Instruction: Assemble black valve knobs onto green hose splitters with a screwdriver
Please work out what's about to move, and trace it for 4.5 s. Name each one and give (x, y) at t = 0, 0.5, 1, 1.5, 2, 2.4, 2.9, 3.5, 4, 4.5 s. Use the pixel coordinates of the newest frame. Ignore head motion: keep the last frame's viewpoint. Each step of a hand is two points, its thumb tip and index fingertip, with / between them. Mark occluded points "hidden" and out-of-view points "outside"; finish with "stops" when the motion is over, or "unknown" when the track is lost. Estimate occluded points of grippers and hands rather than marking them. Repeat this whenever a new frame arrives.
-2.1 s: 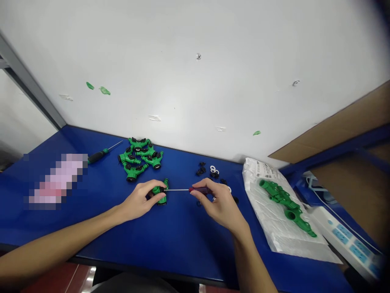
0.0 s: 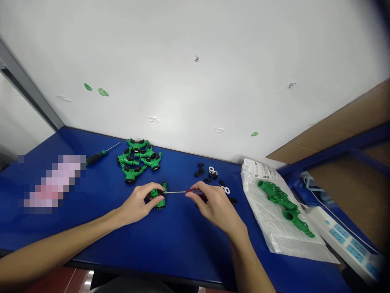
green Y-shaped hose splitter: (159, 195) (159, 196) (159, 195) (160, 192) (162, 192) (161, 192) (164, 193) (160, 202) (161, 206) (161, 206)
red and purple handled screwdriver: (187, 192) (187, 193) (187, 191) (202, 187) (188, 188) (180, 180) stops
small black valve knob: hidden hidden hidden hidden hidden hidden (182, 188) (170, 196) stops
left hand: (163, 196)/(166, 191) (163, 197)/(166, 192) (163, 195)/(166, 191) (163, 192)/(163, 185) (163, 190)/(155, 186) (165, 192)/(156, 179) (159, 182)/(161, 179) (162, 194)/(167, 183) (166, 193)/(165, 191) (167, 193)/(162, 194)
right hand: (187, 192)/(189, 196) (187, 192)/(187, 195) (190, 193)/(186, 191) (202, 181)/(200, 190) (191, 184)/(194, 187) (207, 185)/(205, 180) (182, 190)/(183, 186) (173, 197)/(167, 196) (170, 193)/(167, 196) (169, 194)/(167, 201)

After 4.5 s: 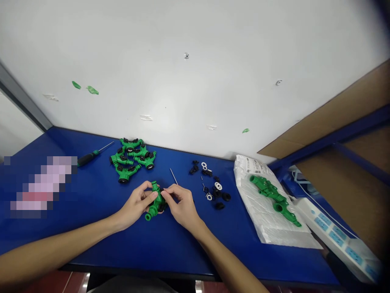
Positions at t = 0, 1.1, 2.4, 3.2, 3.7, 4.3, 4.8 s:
green Y-shaped hose splitter: (155, 203) (146, 200) (152, 204) (152, 207) (151, 206) (148, 195) (149, 195)
red and purple handled screwdriver: (174, 177) (174, 177) (174, 177) (174, 177) (174, 177) (185, 176) (184, 183)
small black valve knob: (161, 192) hidden (159, 193) (159, 194) (158, 194) (154, 184) (155, 184)
left hand: (161, 191)/(156, 192) (158, 186)/(159, 188) (162, 195)/(163, 192) (161, 195)/(163, 193) (162, 197)/(163, 195) (158, 185)/(157, 184) (159, 185)/(157, 183)
right hand: (163, 192)/(162, 199) (212, 176)/(209, 177) (163, 192)/(161, 198) (157, 190)/(161, 200) (161, 194)/(161, 201) (191, 179)/(189, 178) (192, 184)/(188, 180)

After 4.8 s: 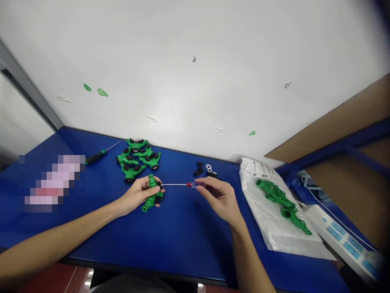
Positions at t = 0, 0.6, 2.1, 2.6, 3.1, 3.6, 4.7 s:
right hand: (197, 186)/(192, 182) (199, 186)/(195, 182) (195, 186)/(194, 192) (190, 188)/(190, 194) (189, 189)/(188, 186) (192, 187)/(189, 189) (187, 191)/(183, 190)

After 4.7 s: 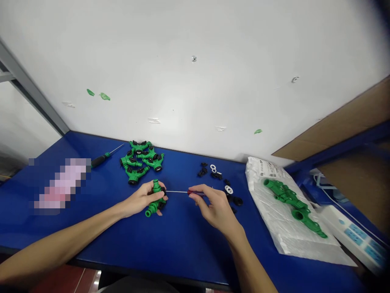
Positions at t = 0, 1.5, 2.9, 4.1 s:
green Y-shaped hose splitter: (156, 200) (152, 197) (153, 198) (158, 183)
red and purple handled screwdriver: (190, 192) (187, 193) (194, 182) (193, 186)
small black valve knob: (163, 190) (160, 188) (160, 189) (166, 177)
left hand: (167, 192)/(165, 190) (164, 188)/(162, 184) (160, 184)/(165, 186) (160, 186)/(159, 177)
right hand: (191, 193)/(187, 192) (185, 195)/(186, 191) (185, 187)/(187, 196) (183, 185)/(181, 196)

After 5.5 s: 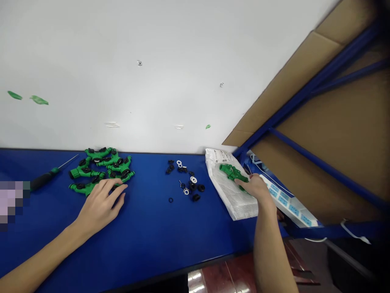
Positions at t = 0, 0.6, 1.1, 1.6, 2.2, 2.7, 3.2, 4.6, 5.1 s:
red and purple handled screwdriver: hidden (243, 189) (148, 190) (162, 179) (165, 182) stops
green Y-shaped hose splitter: (241, 178) (224, 188) (135, 208) (134, 201) (128, 199) (129, 199) (129, 200) (134, 205) (133, 204)
white ring washer: (193, 179) (193, 179) (193, 179) (193, 179) (193, 179) (193, 179) (173, 177) hidden (137, 203)
left hand: (123, 192)/(129, 187) (127, 199)/(131, 197) (138, 203)/(131, 200) (135, 206)/(138, 191) (126, 201)/(132, 190) (127, 200)/(132, 190) (129, 203)/(133, 189) (136, 202)/(143, 199) (134, 200)/(140, 201)
right hand: (236, 180)/(247, 178) (220, 196)/(235, 197) (145, 198)/(153, 197) (162, 179)/(163, 180) (185, 179)/(183, 176) (192, 180)/(195, 181) (174, 178)/(176, 178) (134, 206)/(144, 200) (136, 203)/(143, 199)

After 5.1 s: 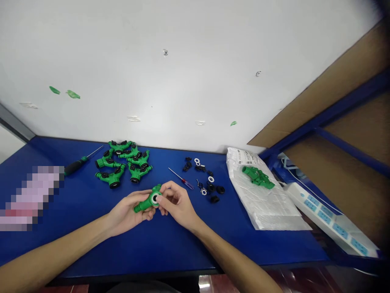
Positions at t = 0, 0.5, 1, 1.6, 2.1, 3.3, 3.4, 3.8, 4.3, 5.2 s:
green Y-shaped hose splitter: (152, 199) (150, 201) (150, 202) (152, 207) (149, 192) (150, 194) (149, 193) (150, 196) (150, 195) (148, 192)
white ring washer: (155, 199) (153, 198) (154, 202) (157, 207) (151, 190) hidden hidden hidden hidden hidden
black threaded cap: (214, 199) (214, 199) (214, 199) (214, 199) (217, 198) (157, 193) (157, 193) (159, 195) (157, 196) (156, 192)
left hand: (152, 195)/(158, 197) (151, 196)/(157, 199) (152, 198)/(157, 200) (154, 203)/(160, 199) (147, 189)/(149, 175) (152, 194)/(156, 189) (153, 195)/(157, 192) (153, 195)/(157, 192) (154, 195)/(159, 190) (153, 194)/(155, 188)
right hand: (155, 199)/(161, 195) (158, 207)/(149, 203) (156, 210)/(151, 207) (155, 206)/(153, 201) (214, 199)/(216, 193) (154, 201)/(150, 183) (155, 197)/(155, 193) (157, 195)/(160, 195) (154, 206)/(149, 192) (153, 199)/(153, 190)

